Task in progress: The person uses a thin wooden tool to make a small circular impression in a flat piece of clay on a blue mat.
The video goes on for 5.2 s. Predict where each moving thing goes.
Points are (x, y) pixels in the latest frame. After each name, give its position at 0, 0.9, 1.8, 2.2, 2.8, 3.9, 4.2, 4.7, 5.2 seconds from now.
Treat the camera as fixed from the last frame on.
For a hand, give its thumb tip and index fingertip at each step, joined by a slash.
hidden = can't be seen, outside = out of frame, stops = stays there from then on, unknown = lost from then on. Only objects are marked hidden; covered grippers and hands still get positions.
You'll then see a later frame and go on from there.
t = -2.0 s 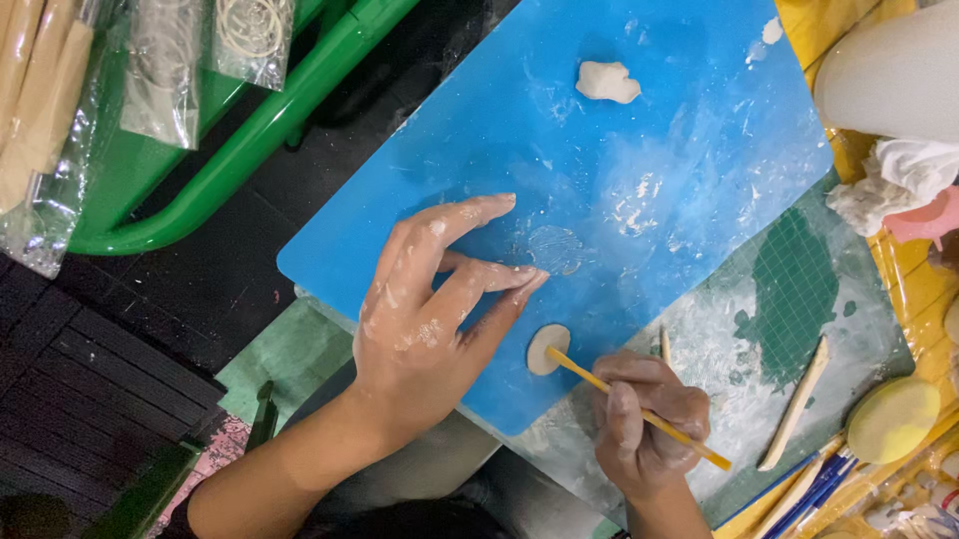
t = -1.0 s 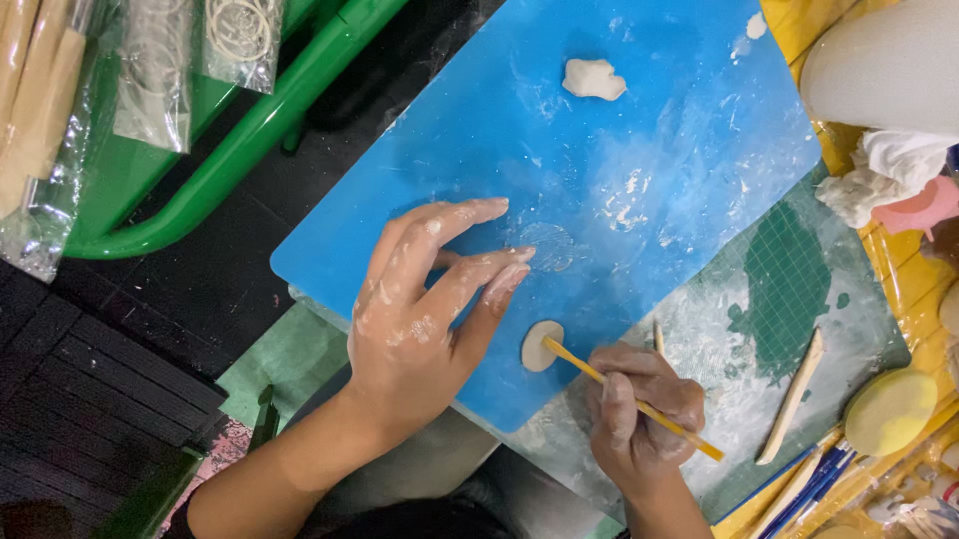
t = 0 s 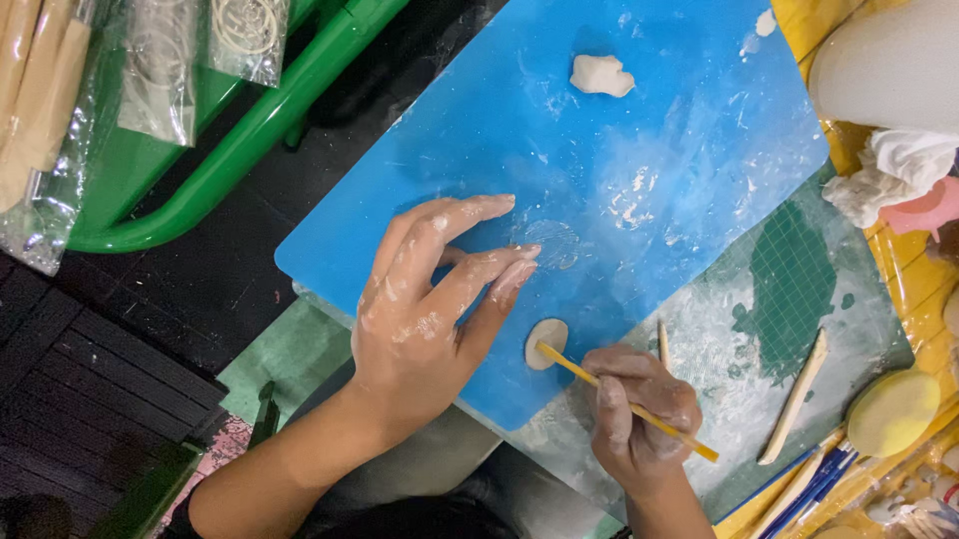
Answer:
thin yellow sculpting tool: (628, 401) (639, 403) (639, 406) (674, 376) (639, 369) (629, 357) (648, 357) (625, 345) (624, 355)
right hand: (610, 380)/(639, 390) (618, 380)/(638, 386) (616, 381)/(640, 390) (662, 370)/(676, 364) (615, 366)/(619, 349) (597, 347)/(608, 339) (611, 348)/(620, 339) (603, 334)/(603, 332) (605, 342)/(615, 334)

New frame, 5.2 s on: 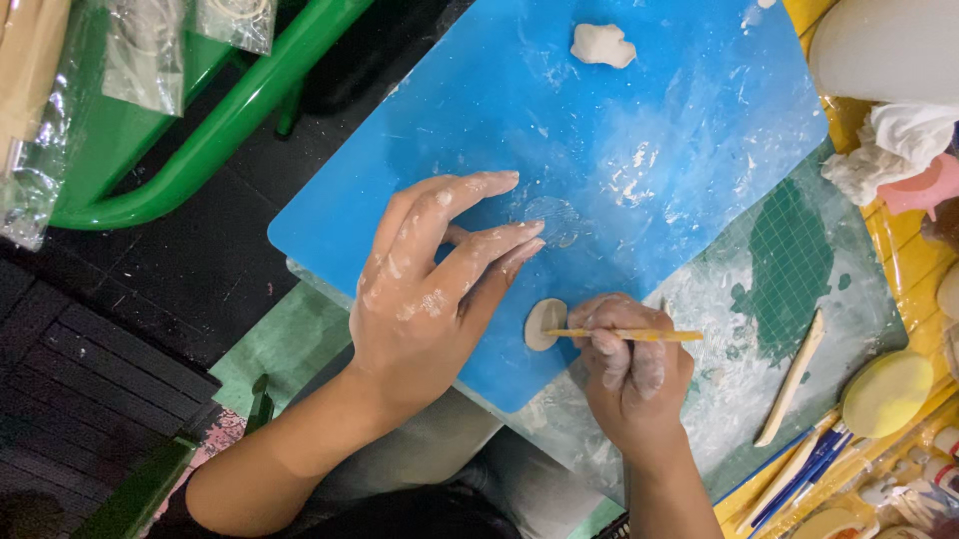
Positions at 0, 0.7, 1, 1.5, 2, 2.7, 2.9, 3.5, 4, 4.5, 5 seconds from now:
thin yellow sculpting tool: (625, 334) (669, 388) (639, 409) (637, 394) (627, 394) (626, 397) (631, 403) (635, 393) (633, 390) (635, 384) (644, 380)
right hand: (606, 322)/(615, 314) (645, 379)/(657, 366) (613, 379)/(634, 373) (605, 364)/(626, 362) (599, 365)/(624, 362) (600, 366)/(611, 368) (595, 375)/(615, 370) (605, 363)/(625, 363) (608, 361)/(624, 360) stops

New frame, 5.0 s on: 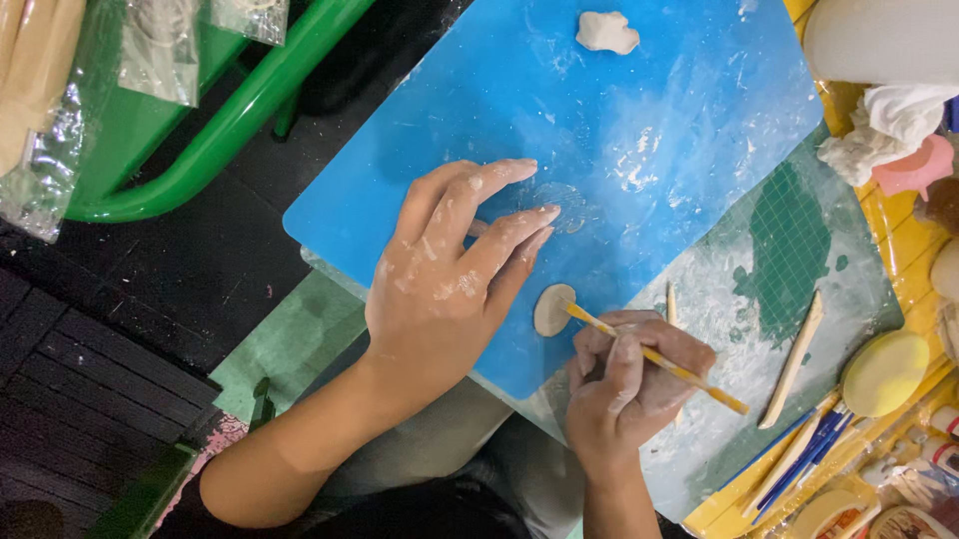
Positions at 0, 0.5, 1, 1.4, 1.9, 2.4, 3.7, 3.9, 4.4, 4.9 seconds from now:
thin yellow sculpting tool: (656, 358) (649, 357) (653, 363) (667, 370) (633, 387) (618, 386) (652, 378) (661, 343) (658, 339) (640, 345)
right hand: (620, 334)/(635, 333) (620, 333)/(635, 333) (621, 338)/(635, 334) (635, 350)/(647, 345) (606, 367)/(630, 357) (598, 367)/(624, 360) (626, 363)/(645, 350) (634, 329)/(649, 320) (623, 327)/(615, 320) (606, 332)/(607, 328)

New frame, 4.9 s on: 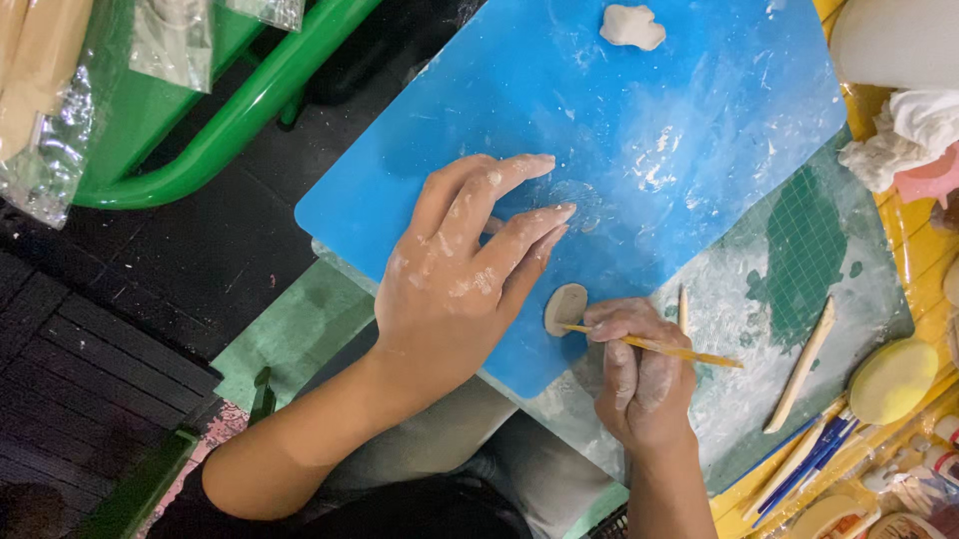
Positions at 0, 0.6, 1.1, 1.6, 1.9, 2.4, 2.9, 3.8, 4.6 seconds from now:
thin yellow sculpting tool: (650, 344) (650, 331) (660, 336) (673, 327) (661, 333) (687, 332) (704, 340) (668, 342) (643, 332)
left hand: (547, 234)/(563, 210) (550, 231)/(566, 207) (544, 234)/(561, 210) (546, 232)/(561, 208) (544, 233)/(559, 209) (556, 238)/(571, 213) (588, 343)/(592, 316) (567, 273)/(530, 263) (546, 235)/(551, 205)
right hand: (616, 331)/(617, 327) (615, 318)/(617, 316) (621, 317)/(621, 311) (626, 313)/(626, 307) (625, 316)/(625, 311) (648, 318)/(646, 310) (671, 339)/(663, 323) (632, 331)/(626, 318) (617, 319)/(607, 312)

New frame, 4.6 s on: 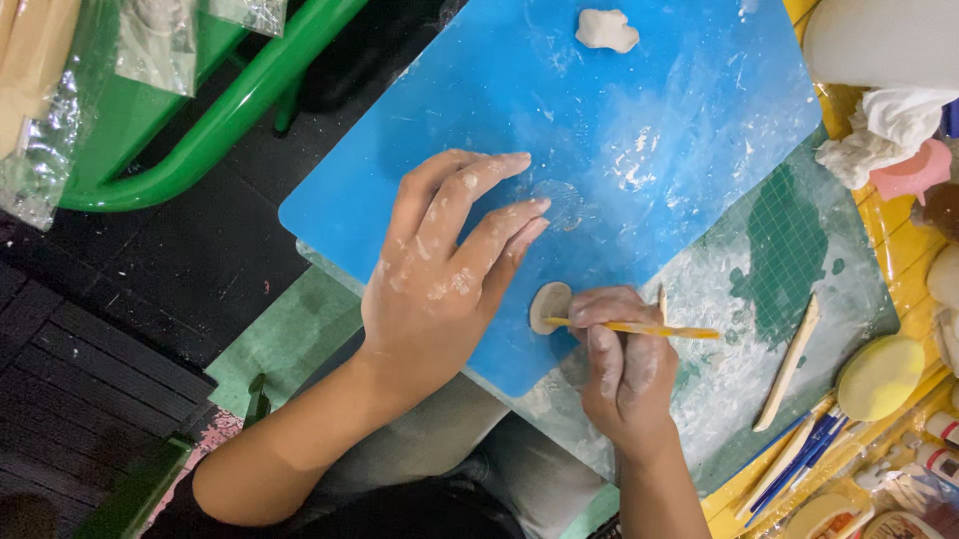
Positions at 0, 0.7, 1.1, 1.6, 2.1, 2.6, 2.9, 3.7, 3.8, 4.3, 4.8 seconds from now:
thin yellow sculpting tool: (632, 328) (639, 325) (642, 315) (662, 319) (628, 383) (597, 405) (597, 406) (604, 401) (617, 402) (609, 408) (687, 328)
right hand: (606, 315)/(597, 309) (610, 309)/(603, 303) (605, 307)/(598, 302) (622, 309)/(619, 301) (598, 340)/(609, 338) (575, 353)/(591, 368) (572, 357)/(583, 365) (581, 356)/(591, 356) (585, 358)/(594, 357) (581, 361)/(592, 364) (671, 329)/(659, 321)

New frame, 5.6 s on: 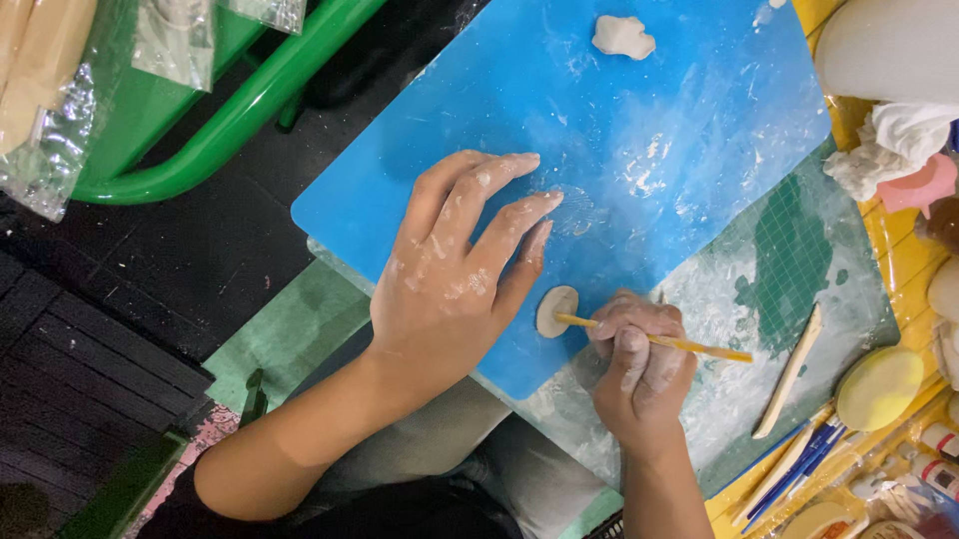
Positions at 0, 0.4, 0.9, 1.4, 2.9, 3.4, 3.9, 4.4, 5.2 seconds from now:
thin yellow sculpting tool: (653, 337) (665, 330) (657, 331) (646, 332) (705, 348) (664, 348) (626, 389) (634, 388) (622, 401)
left hand: (540, 232)/(551, 196) (542, 228)/(553, 191) (542, 232)/(552, 194) (543, 231)/(554, 194) (579, 335)/(579, 302) (557, 264)/(567, 243) (551, 251)/(543, 233) (536, 237)/(510, 234) (533, 222)/(525, 173)
right hand: (633, 322)/(614, 323) (634, 316)/(614, 322) (633, 318)/(616, 323) (635, 321)/(615, 325) (720, 346)/(694, 337) (630, 325)/(655, 323) (597, 340)/(620, 353) (613, 348)/(648, 340) (584, 348)/(607, 364)

